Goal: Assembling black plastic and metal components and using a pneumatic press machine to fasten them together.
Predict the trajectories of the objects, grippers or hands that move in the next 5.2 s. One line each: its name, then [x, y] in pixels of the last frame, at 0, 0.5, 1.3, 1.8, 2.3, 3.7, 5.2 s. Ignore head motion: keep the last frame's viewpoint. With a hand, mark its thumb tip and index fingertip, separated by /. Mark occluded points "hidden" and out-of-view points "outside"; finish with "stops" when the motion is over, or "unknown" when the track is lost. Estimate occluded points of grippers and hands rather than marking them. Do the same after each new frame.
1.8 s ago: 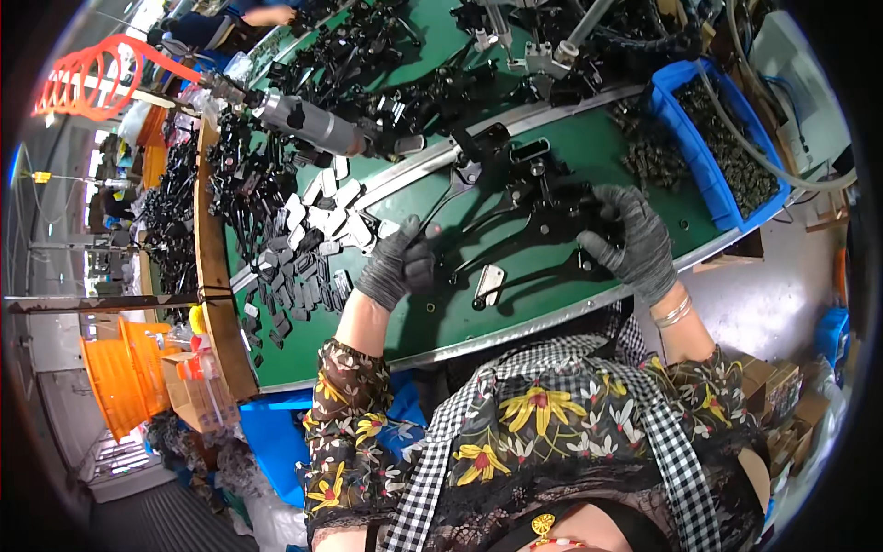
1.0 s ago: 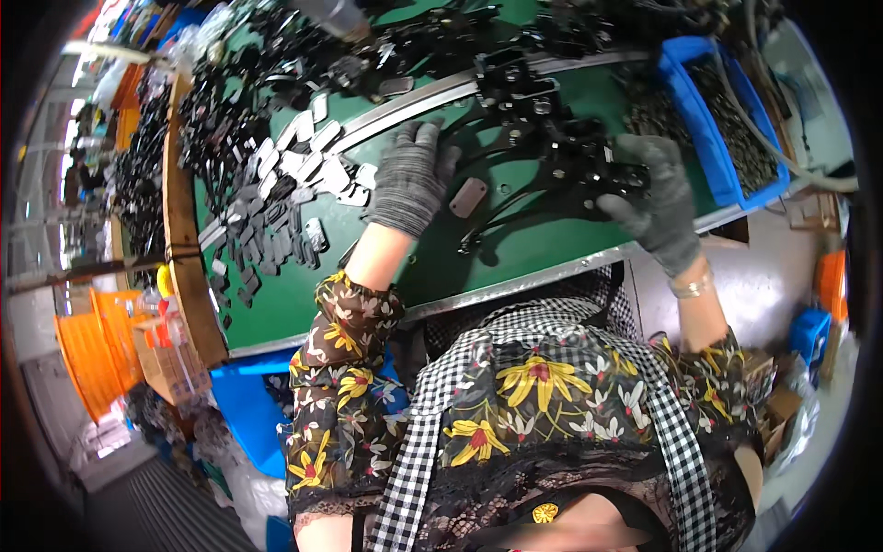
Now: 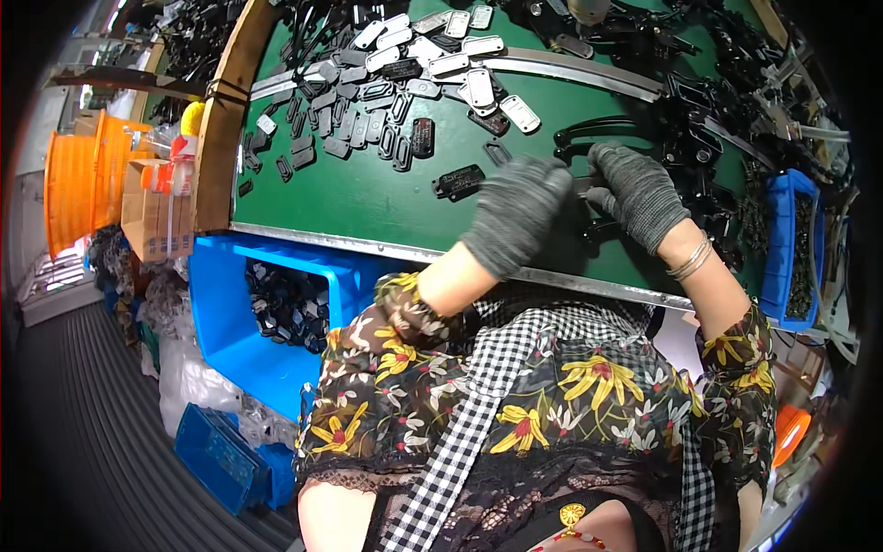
pale reservoir gasket plate: [585, 185] [621, 158] [720, 163] hidden hidden hidden hidden
pale reservoir gasket plate: [575, 46] [575, 46] [575, 46] [575, 46] [575, 46] [576, 48] [625, 146]
black rectangular reservoir cover: hidden [498, 130] [694, 160] [698, 155] [694, 122] hidden hidden
left hand: [557, 202]/[560, 182] [507, 165]/[510, 142] [694, 166]/[695, 144] [695, 153]/[697, 130] [693, 126]/[690, 96] [618, 138]/[610, 112] [426, 120]/[405, 117]
right hand: [596, 192]/[592, 164] [634, 163]/[627, 138] [720, 177]/[714, 162] [724, 189]/[734, 162] [715, 131]/[712, 116] [594, 57]/[586, 49] [646, 137]/[632, 123]

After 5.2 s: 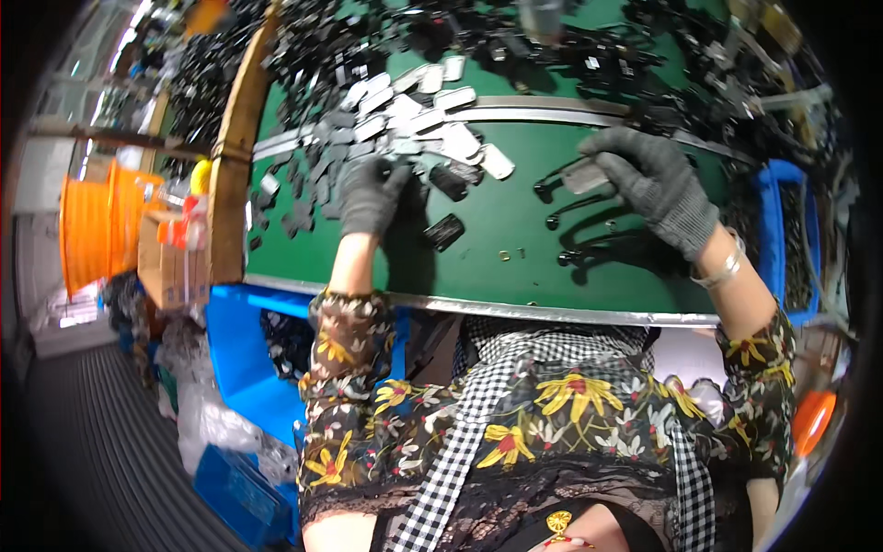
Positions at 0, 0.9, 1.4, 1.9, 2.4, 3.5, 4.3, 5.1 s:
pale reservoir gasket plate: [584, 175] [661, 170] hidden hidden hidden hidden hidden hidden
pale reservoir gasket plate: hidden hidden hidden hidden hidden [518, 137] [668, 156] hidden
black rectangular reservoir cover: [393, 168] [663, 172] [688, 192] [698, 141] [662, 156] hidden hidden [682, 154]
black rectangular reservoir cover: hidden hidden hidden hidden hidden hidden [664, 159] [693, 203]
left hand: [411, 171]/[393, 170] [647, 172]/[640, 158] [663, 185]/[664, 161] [644, 166]/[639, 142] [632, 187]/[632, 155] [416, 169]/[404, 158] [659, 159]/[653, 142] [674, 193]/[670, 171]
right hand: [603, 162]/[591, 151] [671, 188]/[674, 162] [716, 195]/[706, 171] [702, 146]/[702, 143] [674, 152]/[678, 138] [523, 128]/[523, 118] [674, 170]/[671, 159] [704, 225]/[717, 192]

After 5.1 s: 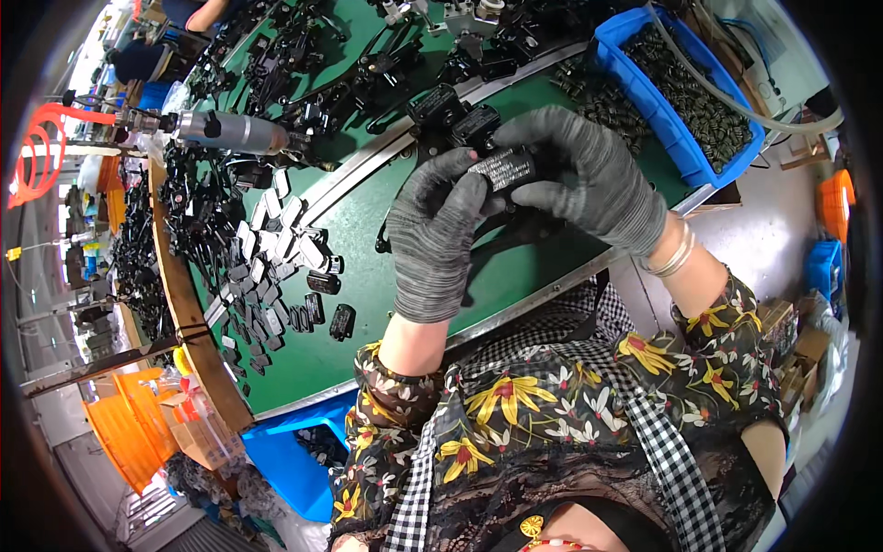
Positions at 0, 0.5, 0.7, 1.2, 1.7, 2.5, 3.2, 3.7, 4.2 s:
grey reservoir gasket plate: hidden hidden hidden hidden hidden [338, 228] [400, 193] [462, 184] hidden
black rectangular reservoir cover: [502, 170] [500, 168] [508, 165] [524, 159] hidden hidden hidden hidden [517, 155]
black rectangular reservoir cover: hidden hidden hidden hidden hidden hidden [394, 206] [461, 190] [521, 192]
left hand: [473, 178]/[469, 152] [489, 178]/[474, 154] [484, 177]/[469, 158] [499, 219]/[490, 200] [481, 260]/[469, 239] [293, 287]/[287, 292] [422, 202]/[394, 189] [465, 202]/[452, 171] [497, 200]/[485, 174]
right hand: [524, 184]/[513, 142] [515, 181]/[504, 148] [513, 153]/[499, 126] [530, 143]/[534, 130] [385, 211]/[384, 194] [331, 215]/[331, 197] [402, 184]/[411, 190] [482, 182]/[481, 168] [566, 187]/[555, 158]

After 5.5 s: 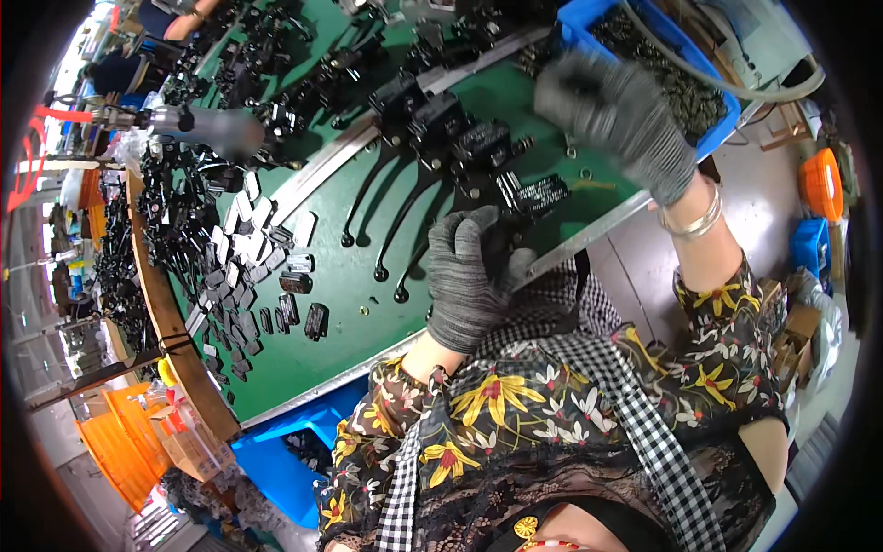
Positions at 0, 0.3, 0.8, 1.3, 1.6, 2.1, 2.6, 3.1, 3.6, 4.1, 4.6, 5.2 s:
black brake lever assembly: [521, 204] [543, 213] [534, 198] [530, 200] [536, 195] [520, 200] [516, 199] [520, 193] [554, 183] stops
black brake lever assembly: [477, 156] [477, 156] [477, 156] [477, 156] [477, 156] hidden hidden hidden [489, 175] [494, 178] [484, 186] [484, 187]
pneumatic screw-fastening press head: hidden outside [537, 111] [533, 144] [543, 141] [509, 175] [495, 180] [495, 179] [476, 86] [488, 110] [477, 125] [456, 156]
left hand: [529, 250]/[497, 210] [559, 219]/[524, 176] [550, 210]/[519, 170] [534, 200]/[516, 172] [537, 194]/[516, 169] [520, 202]/[501, 178] [520, 201]/[502, 178] [519, 193]/[498, 166] [482, 150]/[458, 133] [497, 172]/[475, 155] [495, 177]/[472, 158] [493, 185]/[470, 163]

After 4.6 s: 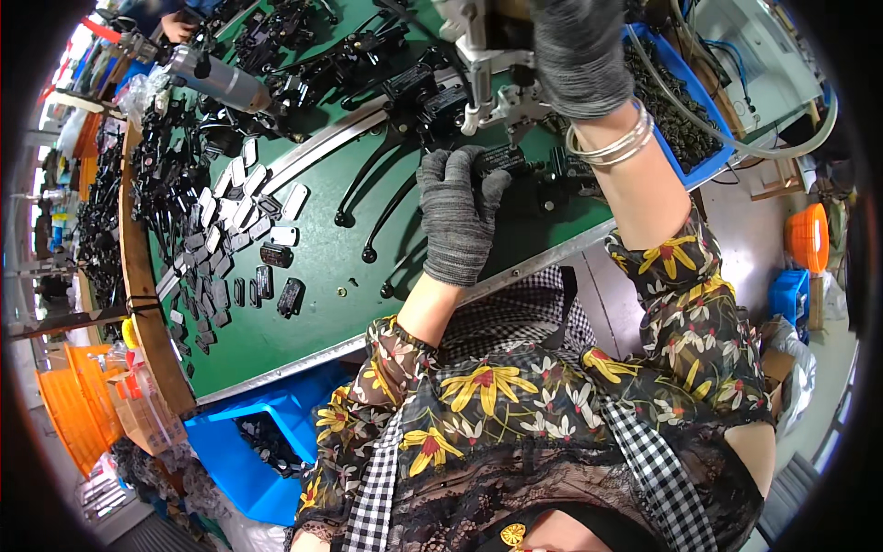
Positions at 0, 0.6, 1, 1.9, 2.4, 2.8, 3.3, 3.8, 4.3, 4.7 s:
black brake lever assembly: [497, 167] [495, 170] [496, 169] [529, 164] stops
black brake lever assembly: [441, 115] hidden hidden [454, 108] [470, 147] [470, 149] [477, 140] [482, 140] [476, 138] [422, 92]
pneumatic screw-fastening press head: [499, 105] [472, 134] [472, 135] [456, 28] [462, 66] [459, 73] [462, 80] [444, 101] [436, 103] [409, 20]
left hand: [500, 171]/[479, 149] [495, 179]/[476, 155] [497, 179]/[479, 149] [457, 107]/[434, 91] [479, 154]/[458, 126] [476, 156]/[459, 127] [477, 155]/[455, 126] [477, 156]/[458, 129] [467, 153]/[451, 125] [404, 82]/[390, 72]

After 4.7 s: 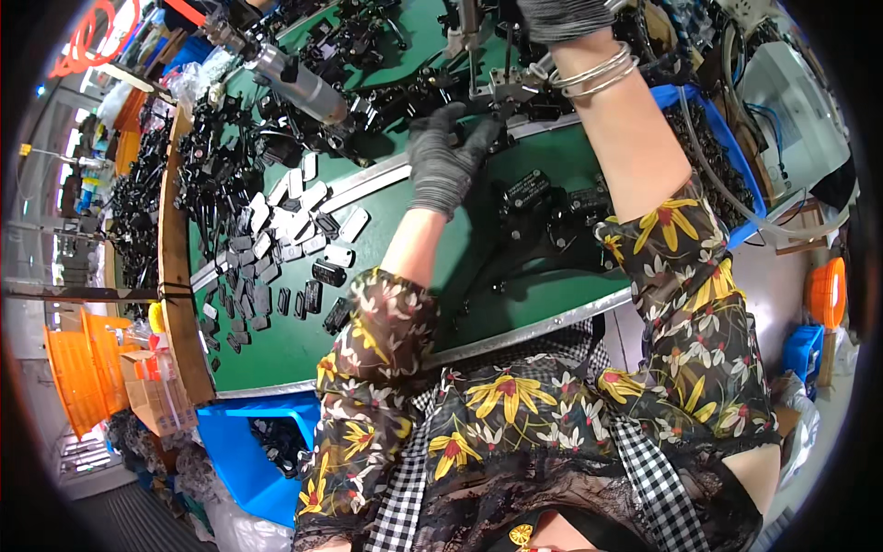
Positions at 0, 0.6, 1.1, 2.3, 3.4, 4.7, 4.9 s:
black brake lever assembly: [524, 204] [524, 204] [524, 204] [524, 204] [524, 204] [488, 224] [479, 217]
black brake lever assembly: [483, 135] hidden hidden hidden [398, 214] stops
black brake lever assembly: hidden [506, 159] [508, 164] [507, 163] [413, 182] [370, 190] [370, 190]
pneumatic screw-fastening press head: [497, 83] [509, 99] [514, 103] [486, 127] [569, 73] [569, 73] hidden
silver pneumatic screwdriver: [301, 86] [301, 86] [301, 86] [301, 86] [301, 86] [398, 81] [443, 130]
left hand: [470, 126]/[457, 114] [514, 173]/[494, 150] [512, 174]/[494, 153] [514, 179]/[505, 155] [434, 214]/[402, 168] [502, 229]/[474, 192] [497, 221]/[472, 196]
right hand: outside outside outside outside [627, 196]/[629, 141] [338, 113]/[333, 70] [415, 146]/[395, 101]

